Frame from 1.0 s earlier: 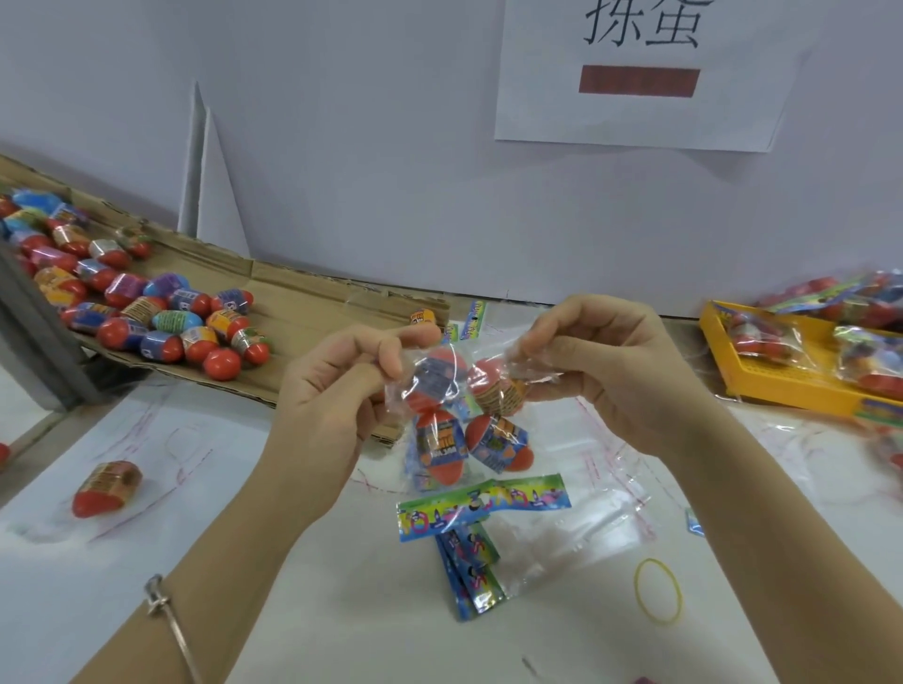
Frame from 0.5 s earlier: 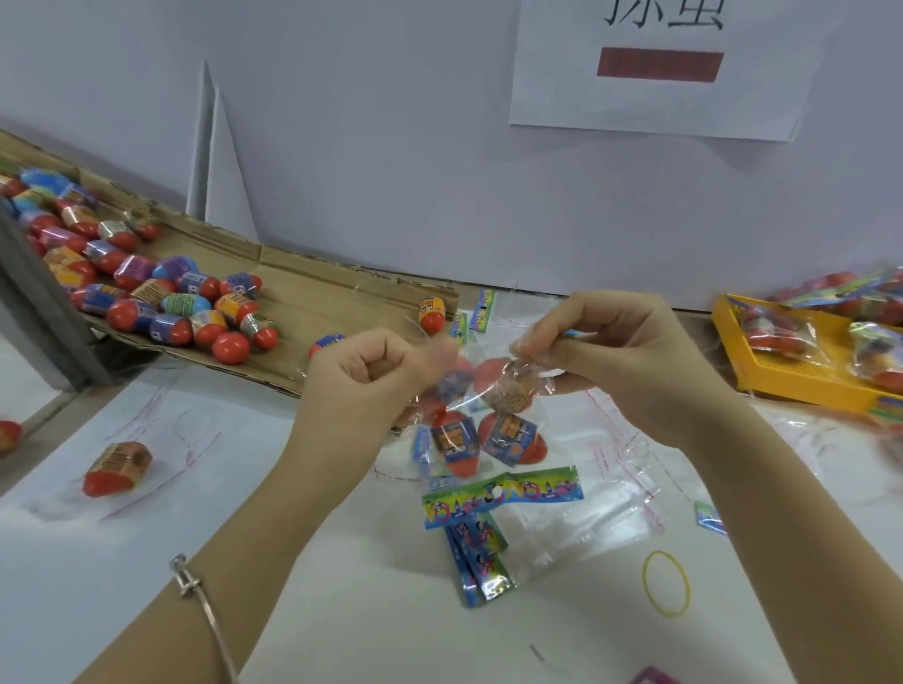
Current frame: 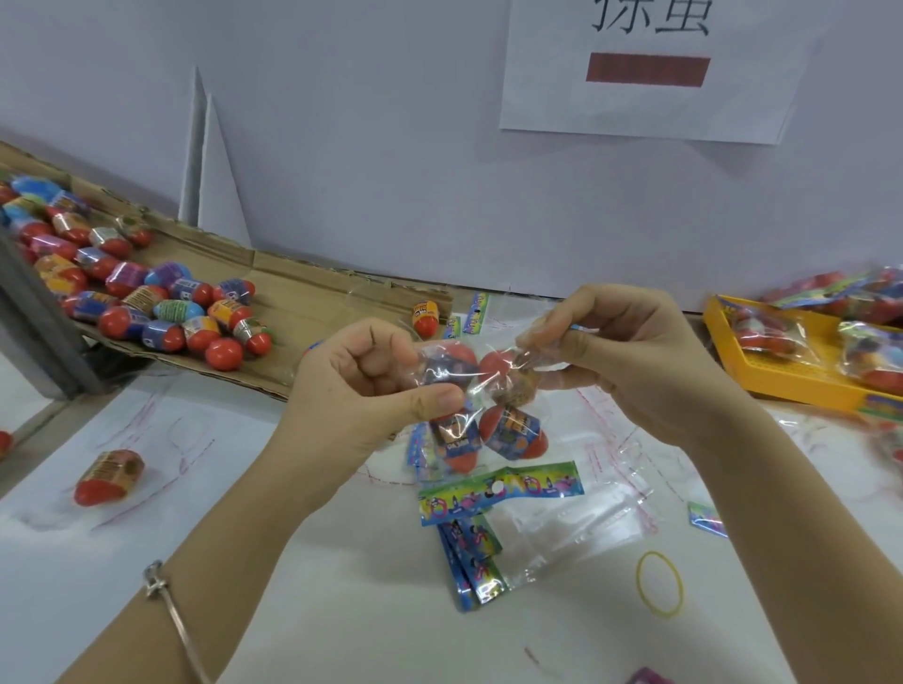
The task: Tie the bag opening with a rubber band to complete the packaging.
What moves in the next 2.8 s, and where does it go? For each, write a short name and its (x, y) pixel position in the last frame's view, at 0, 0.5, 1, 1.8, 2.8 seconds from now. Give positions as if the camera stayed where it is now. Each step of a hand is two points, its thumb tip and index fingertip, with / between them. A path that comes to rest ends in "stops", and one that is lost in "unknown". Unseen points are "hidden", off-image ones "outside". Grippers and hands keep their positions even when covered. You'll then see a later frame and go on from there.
clear plastic bag of toy eggs with colorful header: (483, 419) (480, 401) (474, 404) (441, 319) (448, 368)
left hand: (468, 407)/(423, 360) (474, 418)/(417, 364) (407, 327)/(437, 336) (401, 348)/(426, 334) (427, 348)/(440, 333)
right hand: (549, 341)/(546, 346) (513, 390)/(485, 333) (498, 383)/(477, 344) (498, 346)/(508, 272) (484, 342)/(462, 329)

